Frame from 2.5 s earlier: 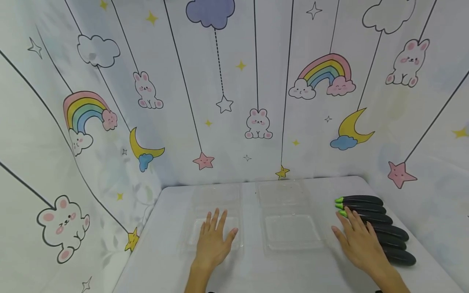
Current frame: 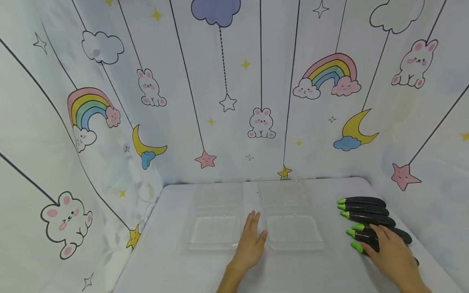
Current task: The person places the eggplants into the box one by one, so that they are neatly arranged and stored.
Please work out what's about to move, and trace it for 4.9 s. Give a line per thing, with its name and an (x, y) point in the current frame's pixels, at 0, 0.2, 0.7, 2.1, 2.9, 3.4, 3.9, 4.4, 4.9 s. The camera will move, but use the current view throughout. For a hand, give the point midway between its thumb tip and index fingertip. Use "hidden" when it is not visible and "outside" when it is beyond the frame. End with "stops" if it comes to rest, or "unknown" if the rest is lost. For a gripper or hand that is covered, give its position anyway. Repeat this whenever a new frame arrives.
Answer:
dark purple eggplant with green stem: (385, 255) (385, 255) (385, 255) (383, 252) (381, 246) (378, 241) (372, 236) (364, 229) (355, 224)
right hand: (371, 238) (374, 241) (380, 247) (378, 261) (376, 253) (371, 244) (365, 238) (359, 231) (351, 226)

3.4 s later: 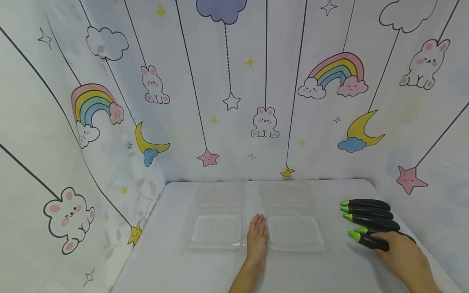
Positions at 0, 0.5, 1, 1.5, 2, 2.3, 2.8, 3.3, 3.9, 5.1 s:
dark purple eggplant with green stem: (383, 246) (377, 241) (370, 234) (361, 228) (353, 223) (347, 220) (337, 216) (326, 213) (312, 211) (296, 213)
right hand: (375, 248) (368, 242) (363, 234) (354, 229) (347, 225) (342, 222) (332, 218) (322, 216) (308, 214) (293, 215)

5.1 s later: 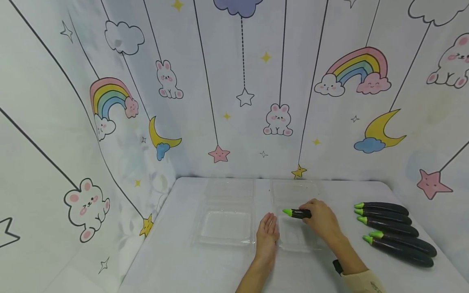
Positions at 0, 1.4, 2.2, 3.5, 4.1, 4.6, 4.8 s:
right hand: (304, 216) (304, 218) (311, 217) (342, 224) (357, 231) (369, 236) (373, 237)

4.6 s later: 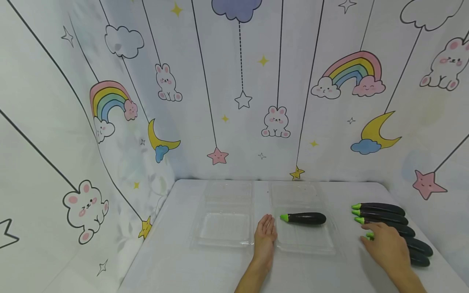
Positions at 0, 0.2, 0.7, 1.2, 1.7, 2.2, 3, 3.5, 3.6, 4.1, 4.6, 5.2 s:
dark purple eggplant with green stem: (413, 257) (413, 257) (413, 257) (413, 257) (395, 252) (391, 248) (384, 240) (373, 233) (371, 232) (357, 226) (338, 224) (324, 221)
right hand: (366, 236) (371, 237) (378, 240) (387, 247) (387, 255) (383, 250) (374, 239) (365, 233) (364, 232) (352, 227) (336, 225) (323, 223)

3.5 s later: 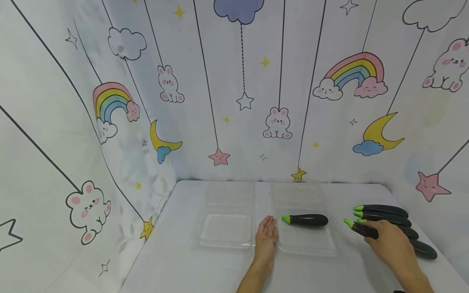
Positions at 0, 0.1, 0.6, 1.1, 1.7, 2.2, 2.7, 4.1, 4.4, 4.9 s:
dark purple eggplant with green stem: (376, 234) (374, 233) (361, 229) (344, 226) (330, 224) (322, 222) (315, 221) (308, 228) stops
right hand: (368, 235) (367, 234) (355, 229) (339, 226) (325, 224) (317, 223) (310, 223) (305, 231) stops

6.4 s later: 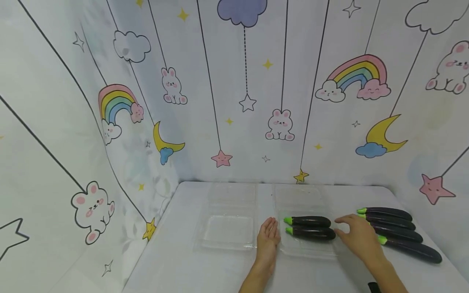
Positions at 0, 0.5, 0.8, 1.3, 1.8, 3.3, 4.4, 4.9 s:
dark purple eggplant with green stem: (408, 247) (408, 247) (408, 247) (408, 247) (408, 247) (408, 246) (398, 236) (388, 235)
right hand: (338, 228) (352, 230) (362, 231) (377, 236) (396, 242) (408, 253) (396, 238) (383, 236)

